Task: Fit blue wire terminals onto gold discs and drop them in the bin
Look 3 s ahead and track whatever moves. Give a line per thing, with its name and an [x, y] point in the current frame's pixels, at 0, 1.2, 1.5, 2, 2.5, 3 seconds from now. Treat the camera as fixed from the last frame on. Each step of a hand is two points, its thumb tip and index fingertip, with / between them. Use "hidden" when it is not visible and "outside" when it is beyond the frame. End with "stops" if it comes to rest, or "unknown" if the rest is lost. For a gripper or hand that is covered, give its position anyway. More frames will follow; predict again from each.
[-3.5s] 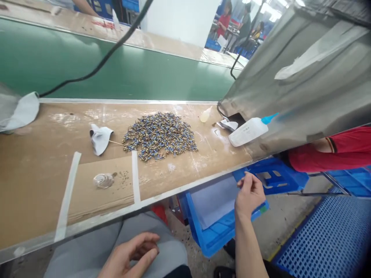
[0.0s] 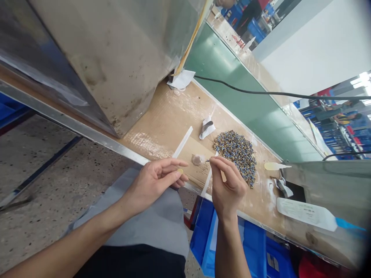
small gold disc: hidden [178, 169] [179, 170] [191, 182] [192, 184] [193, 187]
blue and gold terminal: [208, 161] [208, 157] [212, 157] [199, 183] [197, 185] [197, 189]
left hand: [183, 172]/[186, 168] [182, 170]/[186, 166] [183, 171]/[186, 166] [198, 187]/[201, 176] [196, 189]/[202, 174] [195, 191]/[205, 182]
right hand: [215, 165]/[210, 160] [215, 160]/[210, 157] [219, 159]/[216, 156] [204, 188]/[204, 185] [204, 189]/[203, 186] [201, 199]/[200, 196]

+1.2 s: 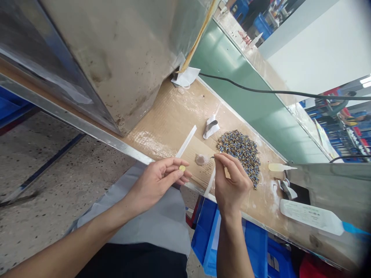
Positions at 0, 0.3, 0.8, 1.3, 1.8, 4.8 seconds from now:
small gold disc: [182, 168] [183, 169] [196, 182] [196, 185] [198, 188] hidden
blue and gold terminal: [213, 157] [217, 157] [204, 184] [202, 186] [203, 191] hidden
left hand: [186, 170]/[190, 166] [187, 171]/[190, 166] [203, 188]/[206, 176] [201, 190]/[207, 175] [200, 192]/[210, 183] [215, 231]/[201, 221]
right hand: [220, 160]/[215, 157] [225, 160]/[221, 157] [209, 189]/[209, 187] [209, 190]/[209, 188] [206, 200]/[206, 198] [224, 206]/[220, 211]

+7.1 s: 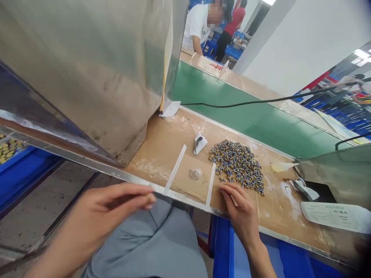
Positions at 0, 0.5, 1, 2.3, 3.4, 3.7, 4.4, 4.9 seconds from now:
small gold disc: hidden [175, 188] [177, 184] [177, 184] [185, 194] [184, 195] [182, 197] [185, 198]
blue and gold terminal: hidden [214, 183] [198, 173] [201, 170] [187, 193] [186, 194] [184, 197] [184, 199]
left hand: [147, 194]/[147, 189] [180, 190]/[182, 184] [181, 186]/[182, 182] [181, 187]/[184, 180] [187, 197]/[191, 188] [186, 199]/[191, 189] [183, 198]/[190, 194] [180, 199]/[190, 198]
right hand: [224, 192]/[219, 189] [220, 185]/[217, 182] [206, 174]/[199, 172] [209, 174]/[202, 170] [195, 198]/[189, 194] [195, 200]/[188, 195] [190, 208]/[181, 203] [189, 212]/[180, 204]

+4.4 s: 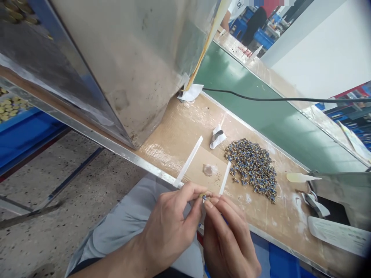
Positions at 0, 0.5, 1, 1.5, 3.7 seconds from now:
small gold disc: [202, 196] [205, 198] [208, 199] [222, 218] hidden
blue and gold terminal: [205, 198] [204, 199] [209, 205] [223, 226] hidden
left hand: [203, 198]/[211, 195] [200, 198]/[212, 200] [206, 199]/[213, 200] [220, 220]/[221, 230] unknown
right hand: [208, 209]/[206, 206] [206, 213]/[204, 207] [218, 208]/[217, 197] [226, 222]/[226, 220] [225, 215]/[225, 216]

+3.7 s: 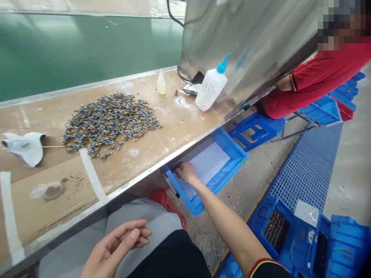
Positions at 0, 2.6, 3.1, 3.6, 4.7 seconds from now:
right hand: [173, 168]/[176, 168] [89, 187]/[91, 186] [85, 191]/[89, 189] [88, 190]/[89, 190] [2, 216]/outside

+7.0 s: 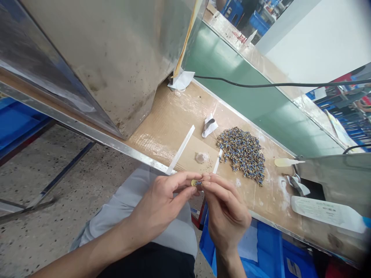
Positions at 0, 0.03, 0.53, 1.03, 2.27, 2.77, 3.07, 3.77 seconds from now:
small gold disc: [194, 183] [193, 183] [195, 185] [195, 189] [222, 213] [235, 233] hidden hidden
blue and gold terminal: [199, 184] [199, 184] [198, 188] [198, 191] [222, 219] [234, 235] [246, 229] hidden
left hand: [199, 189]/[207, 175] [199, 189]/[207, 175] [199, 190]/[208, 177] [197, 191]/[207, 189] [221, 217]/[214, 210] [237, 232]/[226, 228] [234, 237]/[221, 227] [228, 237]/[213, 229]
right hand: [206, 188]/[203, 186] [206, 189]/[203, 186] [206, 197]/[202, 194] [204, 206]/[195, 202] [232, 216]/[233, 214] [241, 239]/[241, 233] [239, 219]/[237, 217] [222, 202]/[223, 202]

